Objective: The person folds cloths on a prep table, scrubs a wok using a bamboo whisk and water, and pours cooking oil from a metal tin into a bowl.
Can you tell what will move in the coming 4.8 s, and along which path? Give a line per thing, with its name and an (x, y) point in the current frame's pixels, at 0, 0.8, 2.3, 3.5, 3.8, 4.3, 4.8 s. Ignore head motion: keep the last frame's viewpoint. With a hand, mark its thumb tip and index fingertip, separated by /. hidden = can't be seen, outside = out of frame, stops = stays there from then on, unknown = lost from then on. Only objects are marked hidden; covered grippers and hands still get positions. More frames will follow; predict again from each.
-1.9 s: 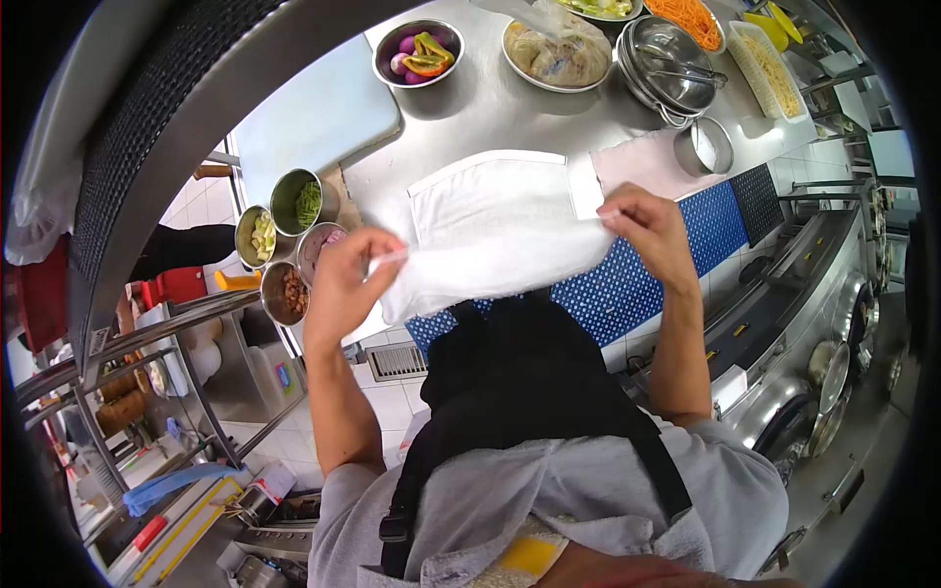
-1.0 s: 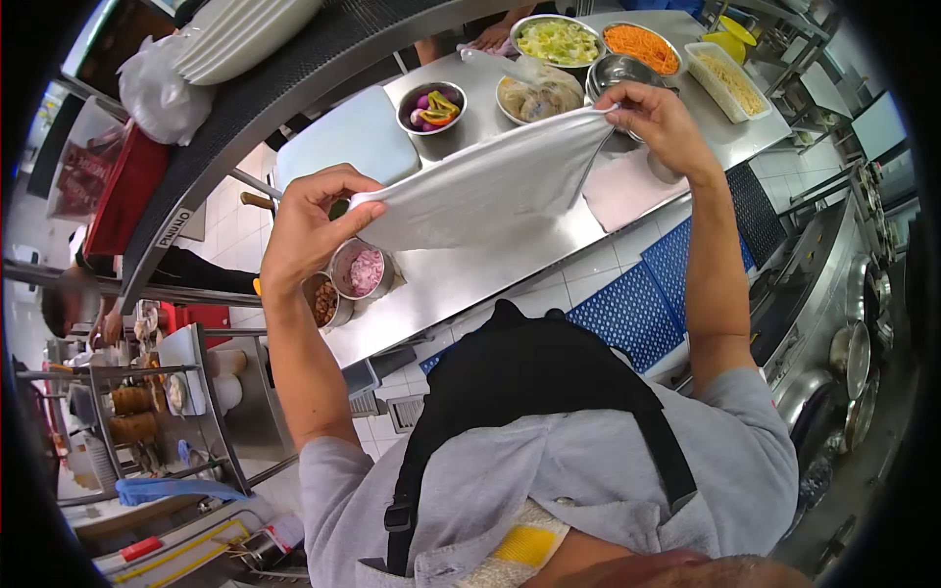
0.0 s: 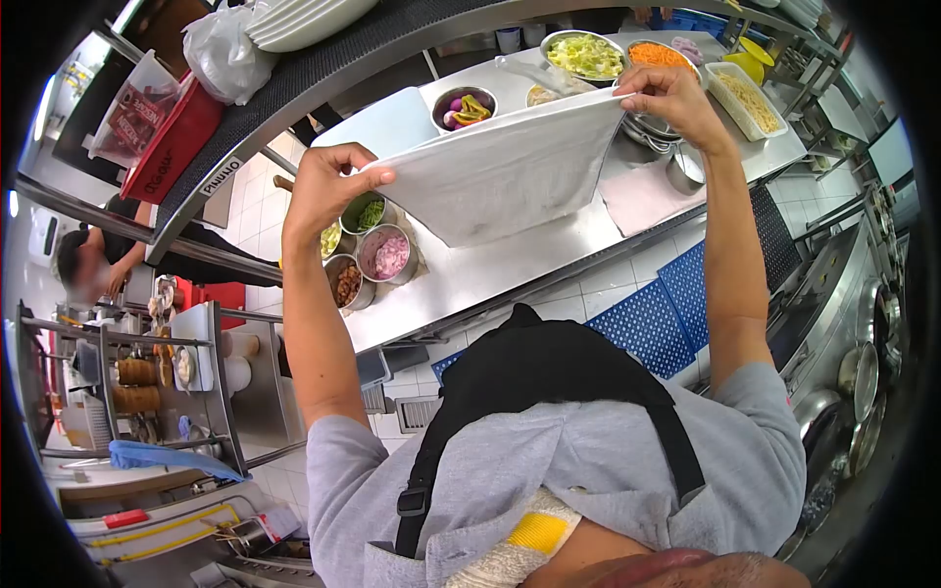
white cloth: (503, 169) (498, 208) (509, 228) (509, 211) (510, 218) (512, 227) (519, 230)
left hand: (387, 176)/(379, 175) (359, 211)/(357, 200) (470, 288)/(458, 261) (451, 244)/(441, 236) (441, 204)/(439, 189) (446, 261)/(449, 254) (473, 242)/(454, 217)
right hand: (626, 106)/(620, 96) (655, 135)/(646, 120) (581, 247)/(576, 223) (563, 202)/(568, 194) (544, 168)/(548, 161) (584, 215)/(583, 210) (552, 208)/(555, 183)

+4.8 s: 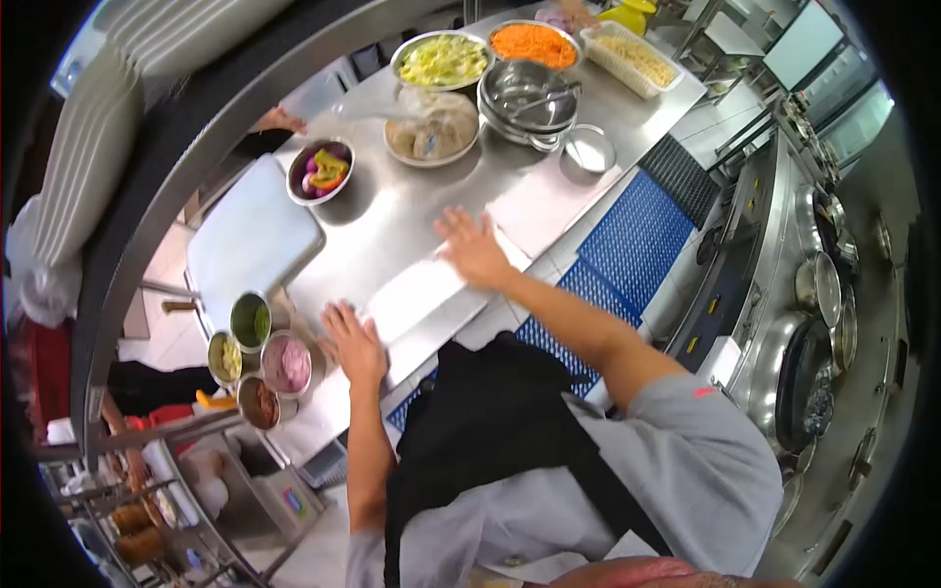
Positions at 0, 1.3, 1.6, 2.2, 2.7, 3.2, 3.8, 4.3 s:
white cloth: (415, 295) (450, 270) (485, 260) (556, 277) (561, 340) (616, 482) (659, 493) (654, 489)
left hand: (370, 324)/(342, 304) (420, 255)/(414, 271) (469, 248)/(467, 261) (548, 243)/(547, 245) (535, 313)/(552, 314) (626, 480)/(620, 475) (657, 509)/(671, 476) (656, 497)/(668, 490)
right hand: (442, 258)/(439, 227) (488, 229)/(492, 227) (506, 240)/(507, 234) (616, 262)/(587, 252) (577, 358)/(579, 348) (604, 496)/(615, 481) outside outside

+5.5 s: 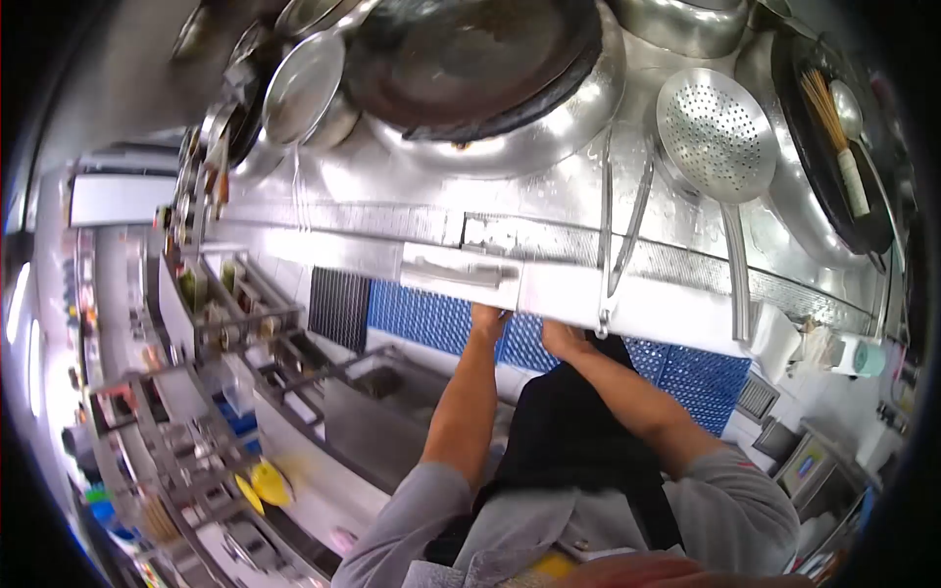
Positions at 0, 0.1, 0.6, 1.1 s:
left hand: (496, 283)/(501, 282) (490, 268)/(496, 263) (491, 285)/(499, 287) (393, 116)/(406, 125)
right hand: (547, 322)/(545, 301) (541, 313)/(541, 297) (522, 314)/(531, 290) (593, 366)/(603, 357)

